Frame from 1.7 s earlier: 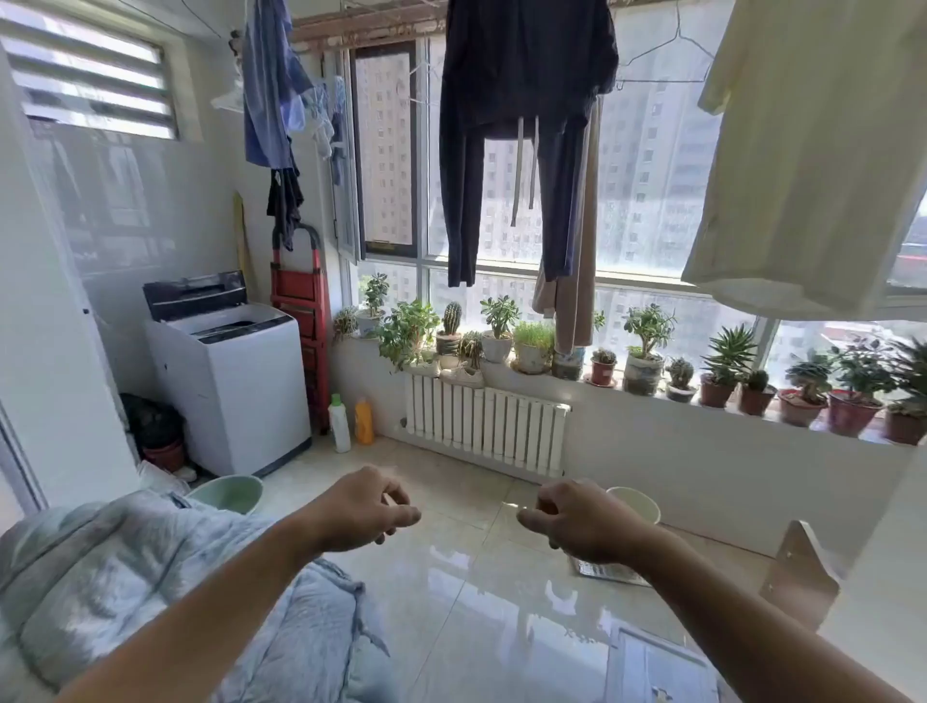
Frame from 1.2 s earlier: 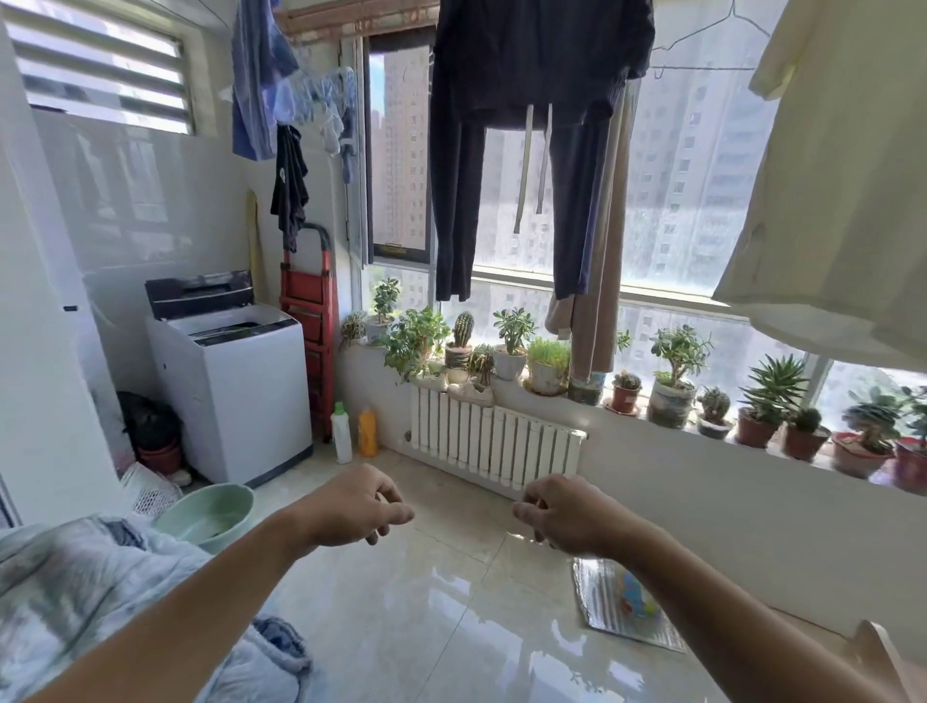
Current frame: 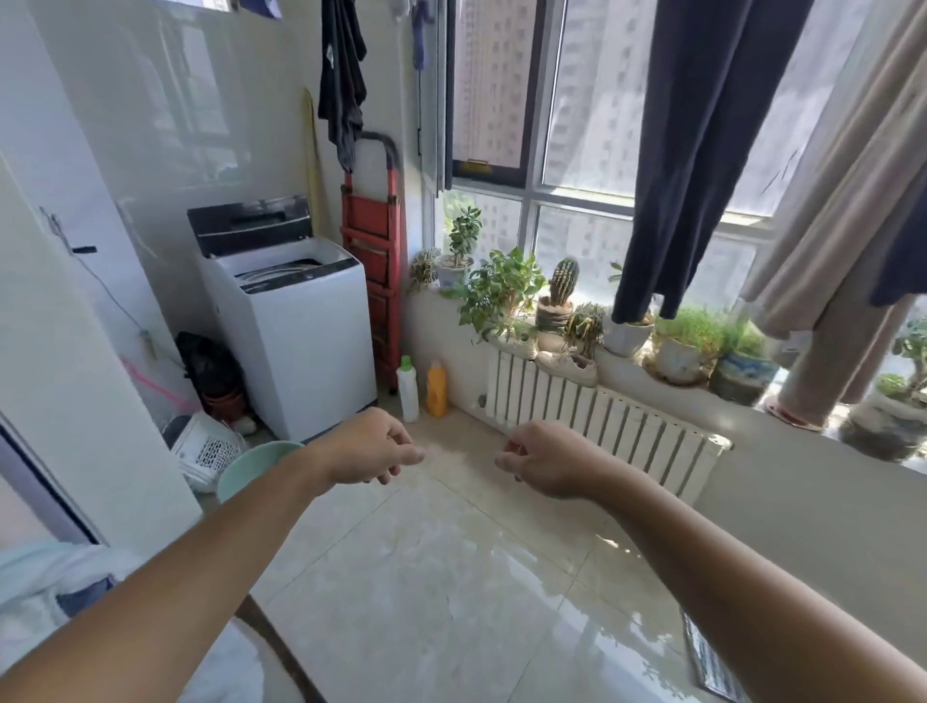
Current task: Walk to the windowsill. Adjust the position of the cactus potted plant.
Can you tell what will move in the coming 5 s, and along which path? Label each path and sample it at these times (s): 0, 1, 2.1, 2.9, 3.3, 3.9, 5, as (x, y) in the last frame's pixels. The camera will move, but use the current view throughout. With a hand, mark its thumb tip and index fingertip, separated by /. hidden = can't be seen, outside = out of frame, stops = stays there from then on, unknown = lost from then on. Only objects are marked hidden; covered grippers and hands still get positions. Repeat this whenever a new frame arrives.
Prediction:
left hand: (425, 452)/(415, 460) (444, 314)/(437, 320) (496, 260)/(491, 266) (519, 250)/(512, 256) (533, 268)/(531, 268) (539, 299)/(541, 300) (547, 306)/(533, 302)
right hand: (495, 454)/(510, 471) (482, 310)/(497, 324) (523, 267)/(525, 275) (534, 254)/(537, 259) (545, 271)/(546, 275) (557, 298)/(558, 296) (554, 302)/(556, 308)

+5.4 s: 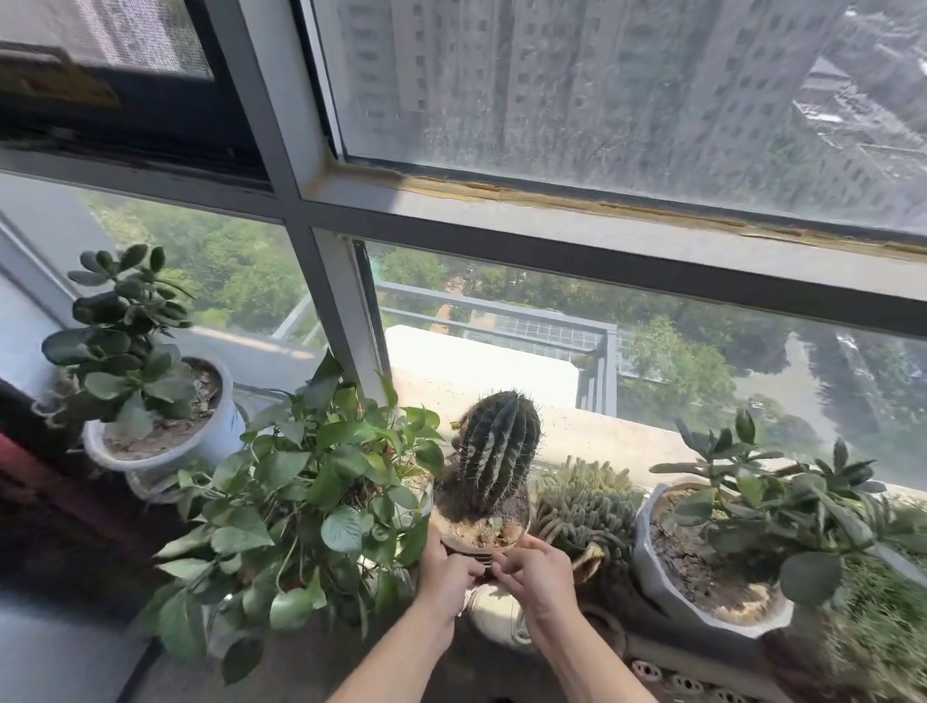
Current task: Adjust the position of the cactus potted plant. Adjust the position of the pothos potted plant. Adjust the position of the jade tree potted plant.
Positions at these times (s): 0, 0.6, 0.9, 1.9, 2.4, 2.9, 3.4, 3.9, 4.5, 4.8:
leafy potted pothos: (311, 504) (311, 504) (311, 504) (316, 492) (320, 483) (335, 485) (331, 482) (339, 483) stops
left hand: (475, 580)/(434, 518) (456, 562)/(424, 519) (477, 563)/(427, 514) (239, 429)/(241, 433) (265, 448)/(289, 464) (287, 450)/(312, 465) (291, 447)/(315, 464) (194, 469)/(211, 465) (86, 472)/(95, 473) (83, 436)/(98, 449)
right hand: (503, 580)/(499, 560) (498, 564)/(494, 556) (502, 557)/(498, 547) (357, 444)/(391, 463) (330, 471)/(359, 476) (350, 475)/(380, 480) (347, 466)/(375, 480) (278, 458)/(351, 435) (155, 468)/(199, 458) (187, 435)/(207, 449)

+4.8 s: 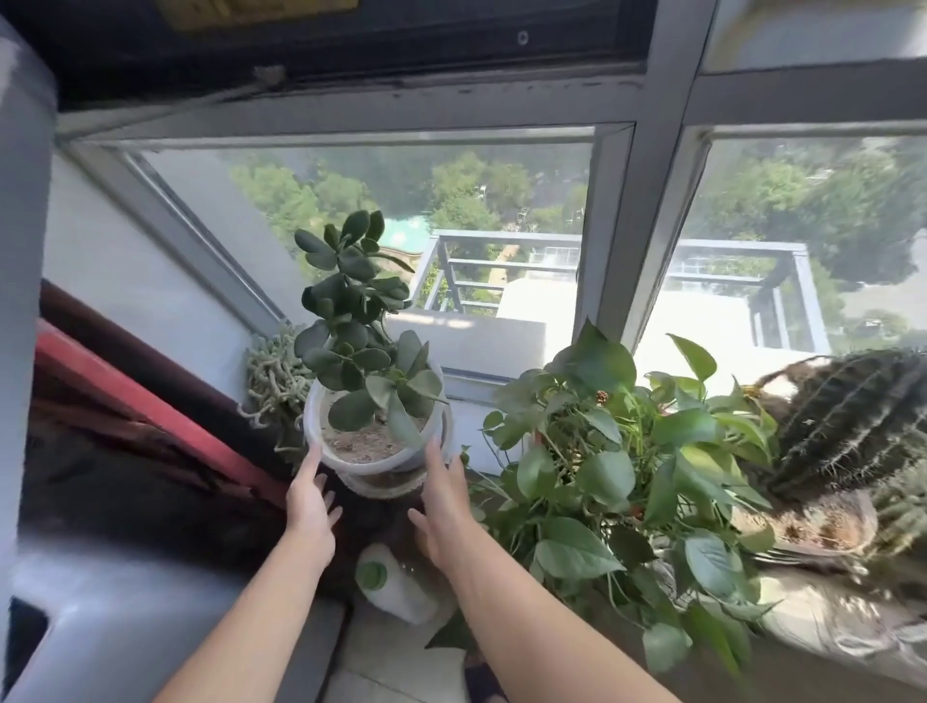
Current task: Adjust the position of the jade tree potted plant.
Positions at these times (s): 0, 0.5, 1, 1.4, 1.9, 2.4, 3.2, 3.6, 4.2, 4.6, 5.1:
jade tree in white pot: (371, 365) (365, 370) (365, 364) (365, 359) (365, 365) (363, 369) (386, 364) (407, 371) (421, 373) (412, 367) (408, 368)
left hand: (316, 441)/(319, 450) (309, 439)/(344, 455) (308, 426)/(342, 443) (293, 417)/(345, 426) (309, 426)/(341, 435) (307, 428)/(344, 439) (330, 430)/(361, 444) (348, 438)/(378, 451) (360, 435)/(388, 445) (352, 433)/(380, 449) (361, 443)/(381, 457)
right hand: (429, 434)/(435, 444) (419, 413)/(419, 439) (397, 416)/(411, 428) (405, 417)/(412, 425) (410, 419)/(420, 424) (391, 458)/(388, 463) (418, 454)/(416, 464) (439, 461)/(436, 470) (441, 485)/(437, 472) (413, 484)/(411, 474) (424, 472)/(407, 480)

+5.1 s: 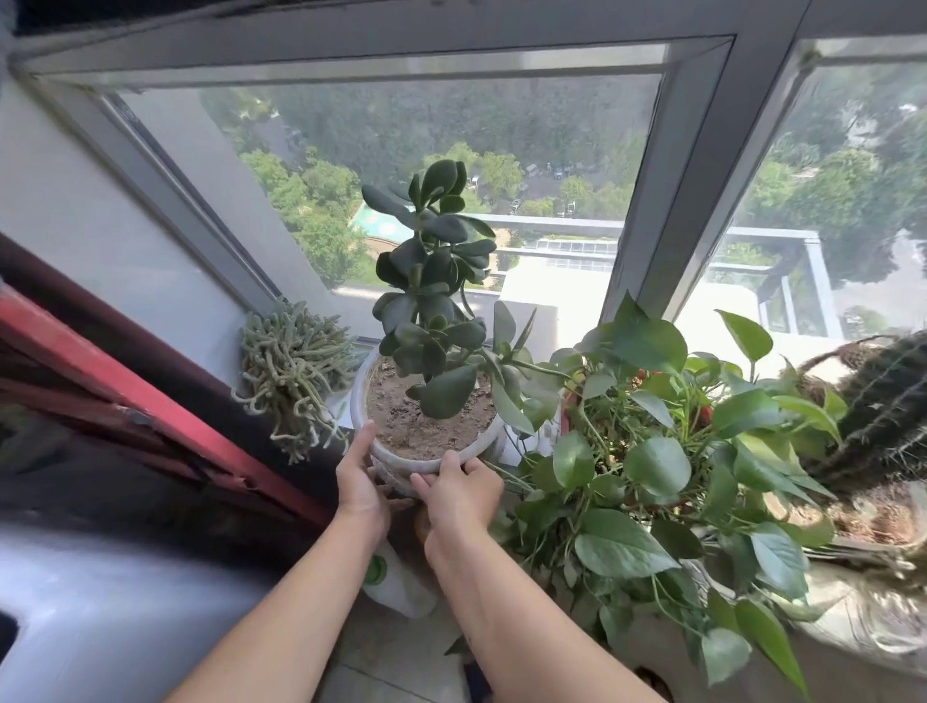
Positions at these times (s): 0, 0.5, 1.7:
left hand: (377, 426)/(398, 442) (354, 415)/(378, 428) (465, 437)/(441, 437)
right hand: (449, 458)/(433, 467) (429, 451)/(424, 461) (721, 495)/(706, 488)

